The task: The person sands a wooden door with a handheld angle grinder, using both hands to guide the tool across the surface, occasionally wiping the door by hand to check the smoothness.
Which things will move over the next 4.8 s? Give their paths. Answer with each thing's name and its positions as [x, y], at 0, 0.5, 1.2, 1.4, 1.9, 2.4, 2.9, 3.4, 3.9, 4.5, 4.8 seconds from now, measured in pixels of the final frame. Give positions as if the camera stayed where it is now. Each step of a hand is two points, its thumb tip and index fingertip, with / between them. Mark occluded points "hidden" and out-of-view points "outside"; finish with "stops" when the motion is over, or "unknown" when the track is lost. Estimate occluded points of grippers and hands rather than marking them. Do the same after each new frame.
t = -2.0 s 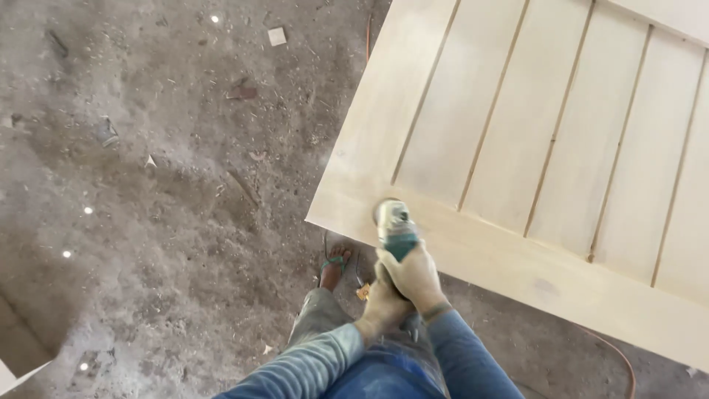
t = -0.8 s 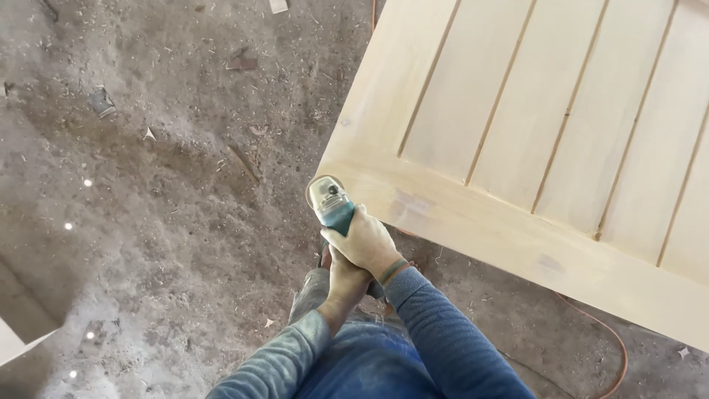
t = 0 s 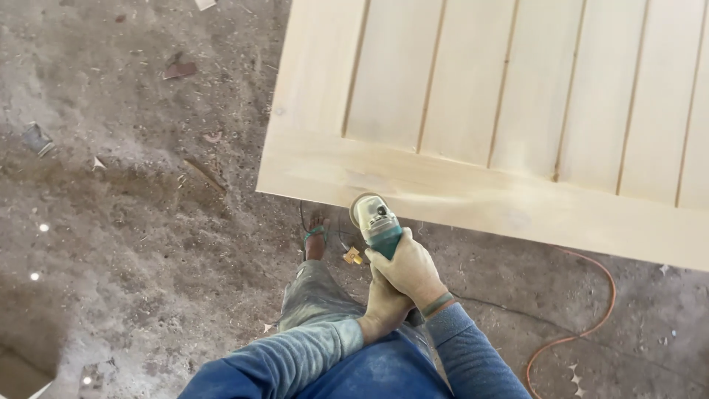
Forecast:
teal angle grinder: [385, 237] [463, 245] [293, 229] [268, 223] [362, 249] [443, 259] [367, 246] [268, 260] [310, 266] [446, 233] [383, 191]
left hand: [427, 288]/[397, 258] [462, 305]/[440, 263] [337, 276]/[307, 248] [316, 265]/[285, 239] [401, 305]/[364, 269] [434, 324]/[414, 271] [380, 314]/[357, 271] [310, 308]/[281, 274] [345, 317]/[313, 281] [438, 298]/[420, 250] [393, 260]/[371, 219]
right hand: [370, 253]/[401, 239] [446, 241]/[461, 246] [278, 242]/[310, 225] [251, 240]/[286, 224] [348, 262]/[377, 251] [424, 261]/[435, 258] [350, 257]/[368, 248] [245, 275]/[283, 257] [290, 277]/[325, 266] [433, 230]/[442, 227] [367, 197]/[385, 197]

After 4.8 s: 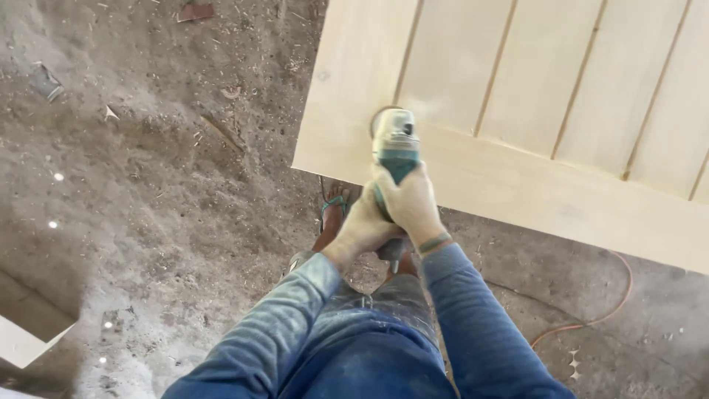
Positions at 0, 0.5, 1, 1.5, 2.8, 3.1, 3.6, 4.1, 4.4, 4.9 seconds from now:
teal angle grinder: [398, 162] [299, 156] [395, 197] [503, 186] [381, 217] [446, 254] [514, 305] [499, 270] [441, 193] [389, 211]
left hand: [413, 232]/[387, 192] [336, 209]/[309, 176] [424, 260]/[393, 220] [512, 246]/[483, 210] [412, 262]/[391, 232] [469, 308]/[446, 269] [494, 353]/[484, 310] [490, 327]/[481, 284] [456, 253]/[443, 216] [415, 261]/[396, 229]
right hand: [381, 169]/[400, 168] [277, 168]/[311, 159] [374, 203]/[403, 202] [488, 186]/[499, 193] [367, 227]/[387, 220] [432, 261]/[453, 259] [505, 299]/[506, 307] [487, 267]/[494, 275] [425, 199]/[438, 199] [372, 217]/[397, 215]

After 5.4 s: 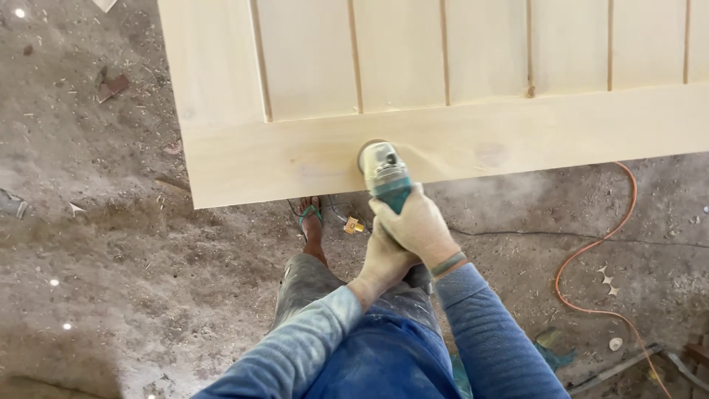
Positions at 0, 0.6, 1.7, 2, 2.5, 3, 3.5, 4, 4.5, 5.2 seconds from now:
teal angle grinder: [393, 193] [404, 168] [404, 246] [459, 256] [368, 247] [261, 272] [370, 287] [372, 274] [247, 303] [483, 278]
left hand: [435, 246]/[400, 212] [421, 239]/[393, 198] [453, 296]/[413, 257] [495, 316]/[460, 273] [395, 322]/[363, 274] [304, 327]/[277, 288] [414, 350]/[382, 295] [398, 354]/[368, 300] [307, 357]/[290, 311] [528, 359]/[475, 298]
right hand: [375, 204]/[407, 197] [388, 175]/[407, 169] [385, 260]/[420, 240] [439, 267]/[464, 254] [350, 258]/[375, 244] [237, 291]/[278, 269] [346, 302]/[383, 278] [351, 287]/[377, 269] [228, 329]/[271, 290] [458, 287]/[486, 270]

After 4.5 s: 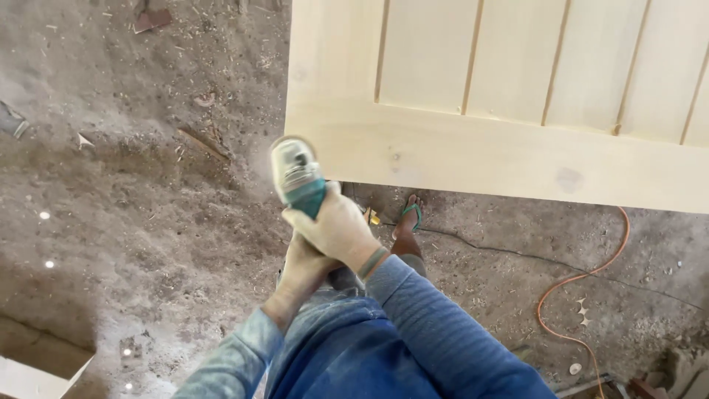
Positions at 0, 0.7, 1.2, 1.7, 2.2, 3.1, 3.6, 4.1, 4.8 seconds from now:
teal angle grinder: [307, 196] [507, 233] [329, 187] [494, 212] [623, 218] [481, 220] [569, 258] [644, 262] [355, 238]
left hand: [357, 254]/[337, 217] [526, 299]/[490, 250] [380, 228]/[368, 209] [336, 148]/[305, 106] [342, 115]/[312, 71] [340, 108]/[311, 73] [298, 108]/[246, 86] [248, 102]/[200, 89] [217, 162]/[170, 142]
right hand: [289, 212]/[325, 194] [490, 233]/[509, 229] [326, 210]/[352, 185] [471, 222]/[491, 211] [598, 212]/[603, 215] [463, 229]/[484, 227] [548, 262]/[562, 260] [624, 254]/[631, 260] [347, 258]/[370, 240]

